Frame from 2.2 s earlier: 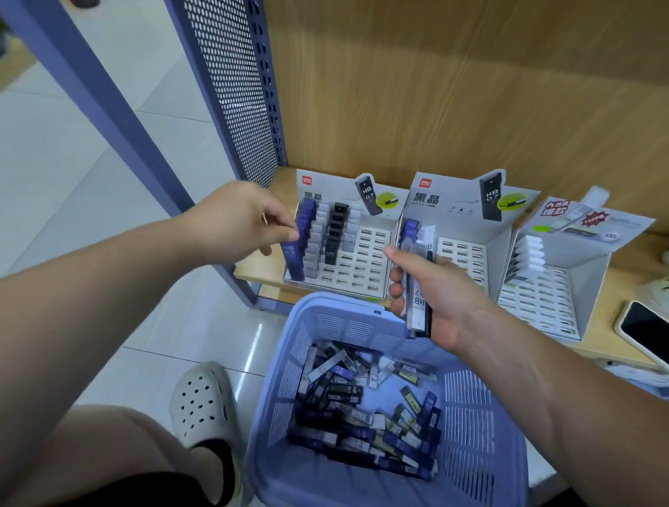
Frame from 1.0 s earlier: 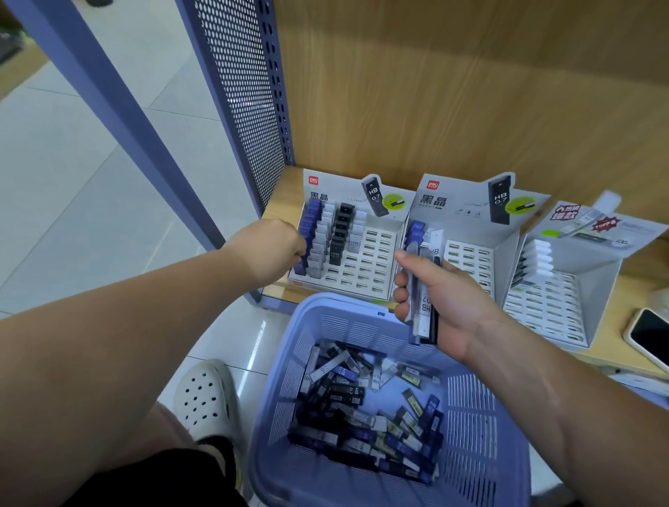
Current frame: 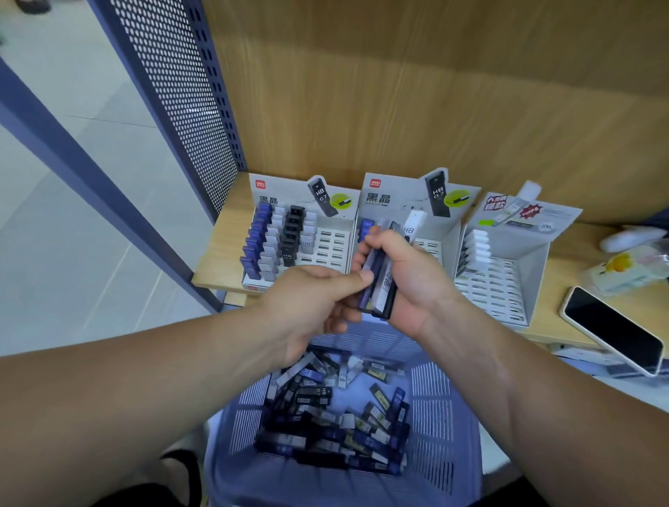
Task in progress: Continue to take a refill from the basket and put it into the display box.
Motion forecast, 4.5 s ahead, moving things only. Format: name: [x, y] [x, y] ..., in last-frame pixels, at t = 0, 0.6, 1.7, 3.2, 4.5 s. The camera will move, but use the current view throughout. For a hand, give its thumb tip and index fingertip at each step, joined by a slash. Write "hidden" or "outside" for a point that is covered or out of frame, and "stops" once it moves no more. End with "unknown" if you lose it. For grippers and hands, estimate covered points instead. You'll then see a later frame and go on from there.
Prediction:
bunch of refill cases: [384, 274] [390, 280] [390, 270] [406, 258] [385, 266]
white refill case: hidden [367, 256] [299, 234] [306, 244] [306, 244]
left hand: [372, 278]/[364, 290] [372, 282]/[352, 287] [295, 224]/[294, 227] [403, 291]/[381, 284] [337, 237]/[337, 236]
right hand: [361, 241]/[365, 239] [365, 254]/[360, 252] [361, 255]/[365, 244] [389, 211]/[396, 225] [351, 223]/[363, 235]

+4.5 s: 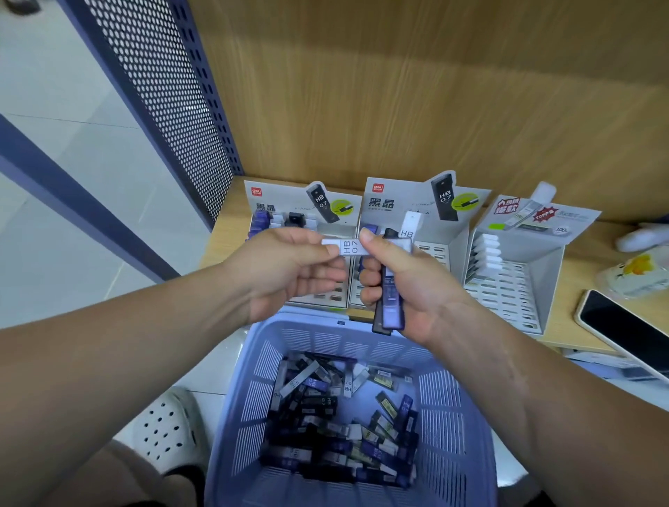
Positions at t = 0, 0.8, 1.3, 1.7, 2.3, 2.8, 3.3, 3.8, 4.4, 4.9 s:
bunch of refill cases: [392, 282] [407, 286] [412, 284] [412, 285] [398, 279] [398, 303] [414, 285] [412, 265] [416, 267] [417, 267]
white refill case: [350, 247] [296, 265] [304, 265] stops
blue refill case: [391, 301] [406, 303] [413, 303] [413, 304] [388, 292] [384, 298] [357, 252] [339, 214] [326, 222] [325, 225]
black refill case: hidden hidden hidden hidden hidden [393, 325] [408, 303] [406, 282] [410, 284] [411, 284]
white refill case: hidden hidden hidden hidden hidden hidden [431, 242] [426, 228] stops
left hand: [339, 250]/[339, 248] [288, 253]/[284, 252] [296, 253]/[294, 255] [292, 258]/[290, 265] [392, 308]/[370, 289] [368, 317]/[378, 305] [338, 241]/[335, 231] [318, 206]/[316, 193] [315, 214]/[320, 216] [318, 212]/[328, 210]
right hand: [354, 236]/[367, 248] [365, 246]/[381, 251] [370, 249]/[386, 249] [371, 252]/[384, 254] [388, 226]/[389, 247] [351, 240]/[358, 265] [373, 243]/[384, 252] [381, 224]/[388, 236] stops

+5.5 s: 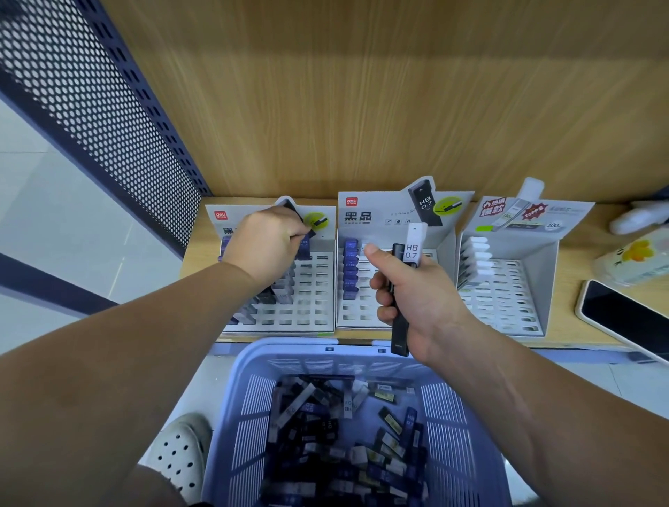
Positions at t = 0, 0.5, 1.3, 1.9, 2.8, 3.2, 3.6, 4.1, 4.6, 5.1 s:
bunch of refill cases: [403, 291] [404, 291] [399, 267] [342, 277] [368, 295] [369, 298] [364, 296] [355, 300] [326, 306] hidden
black refill case: [400, 310] [400, 307] [354, 300] [265, 328] [259, 301] [265, 301] [264, 301] [265, 301] [264, 307] [264, 307]
white refill case: [413, 246] [416, 247] [401, 251] [345, 270] [368, 278] [371, 290] [368, 290] [358, 291] [322, 292] [278, 296]
black refill case: hidden hidden hidden [338, 281] [367, 299] [364, 297] [360, 295] [350, 301] [326, 311] [351, 288]
left hand: [290, 236]/[299, 238] [299, 241]/[301, 244] [337, 343]/[349, 299] [274, 320]/[278, 296] [260, 289]/[257, 286] [259, 297]/[257, 295] [253, 289]/[252, 293] [253, 291]/[244, 299] [311, 272]/[307, 263] [251, 299]/[257, 287]
right hand: [365, 247]/[372, 257] [377, 245]/[381, 262] [354, 251]/[375, 275] [306, 301]/[308, 297] [344, 262]/[332, 297] [359, 262]/[332, 295] [355, 272]/[338, 284] [340, 290]/[333, 290] [312, 309]/[305, 303] [343, 293]/[334, 262]

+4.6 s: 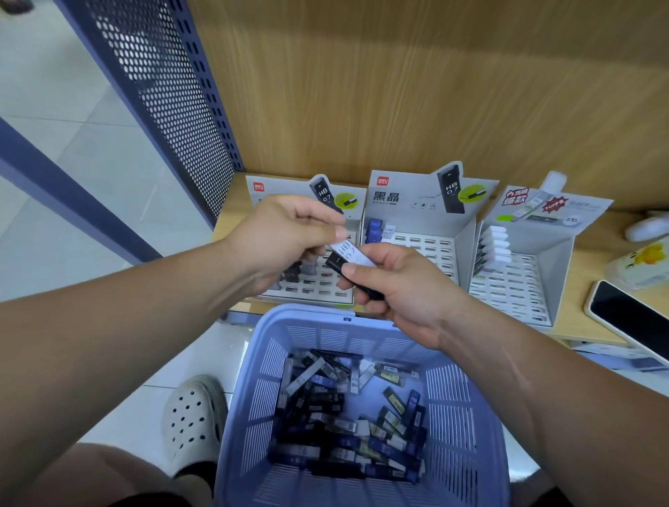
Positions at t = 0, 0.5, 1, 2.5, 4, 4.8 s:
white refill case: [353, 255] [310, 258] [303, 265] [320, 243] [312, 262] [312, 270]
black refill case: [353, 276] [376, 260] [405, 280] [402, 234] [407, 230] [407, 230]
left hand: [344, 236]/[342, 227] [286, 259]/[292, 248] [291, 254]/[293, 247] [316, 227]/[317, 223] [258, 257]/[255, 221] [258, 259]/[255, 220]
right hand: [343, 270]/[336, 265] [369, 262]/[363, 233] [414, 290]/[409, 276] [419, 233]/[408, 226] [318, 255]/[313, 245] [320, 273]/[309, 265]

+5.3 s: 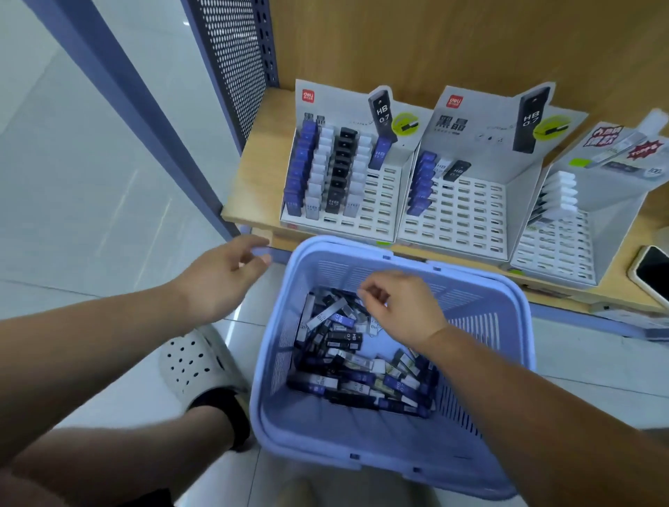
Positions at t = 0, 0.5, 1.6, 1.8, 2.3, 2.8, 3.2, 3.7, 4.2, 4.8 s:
handful of refill cases: hidden hidden hidden hidden hidden [316, 367] [312, 373] [331, 358] [397, 310] [502, 302]
black refill case: hidden hidden hidden hidden hidden hidden hidden hidden [395, 291] [508, 260]
left hand: [270, 253]/[272, 241] [273, 315]/[278, 285] [272, 317]/[275, 286] [272, 317]/[276, 286] [273, 316]/[276, 286] [273, 319]/[276, 289] [273, 319]/[276, 289] [272, 320]/[277, 290] [323, 309]/[306, 261] [502, 258]/[484, 249]
right hand: [362, 292]/[361, 293] [331, 321]/[319, 301] [300, 393]/[319, 355] [307, 394]/[320, 353] [303, 400]/[317, 354] [317, 395]/[317, 371] [305, 402]/[311, 361] [322, 379]/[325, 357] [373, 327]/[374, 313] [474, 315]/[451, 287]

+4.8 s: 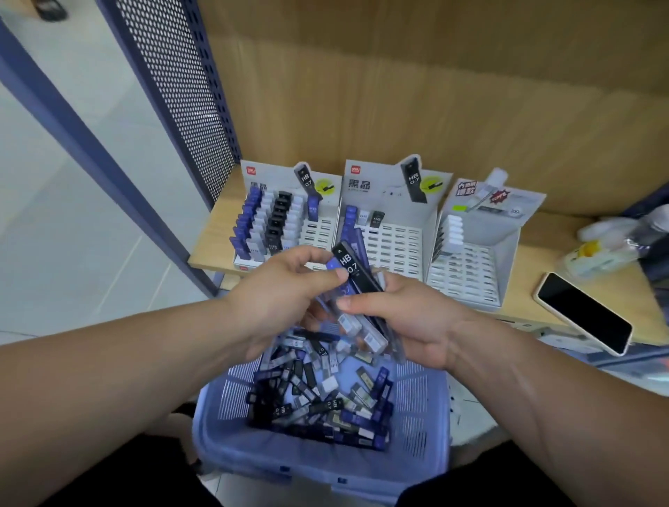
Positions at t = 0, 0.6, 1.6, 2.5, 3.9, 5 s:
handful of refill cases: [359, 303] [369, 272] [422, 260] [441, 264] [443, 255] [438, 254]
black refill case: [355, 272] [371, 239] [361, 208] [382, 218] stops
white refill case: hidden hidden hidden hidden [407, 272] [365, 216]
left hand: [346, 269]/[342, 266] [363, 233]/[356, 214] [358, 200]/[362, 193] [377, 211]/[381, 207] [411, 283]/[418, 248] [360, 207]/[363, 208]
right hand: [331, 310]/[328, 296] [349, 278]/[347, 267] [400, 258]/[398, 260] [426, 255]/[419, 258] [422, 246]/[419, 243] [417, 248]/[416, 246]

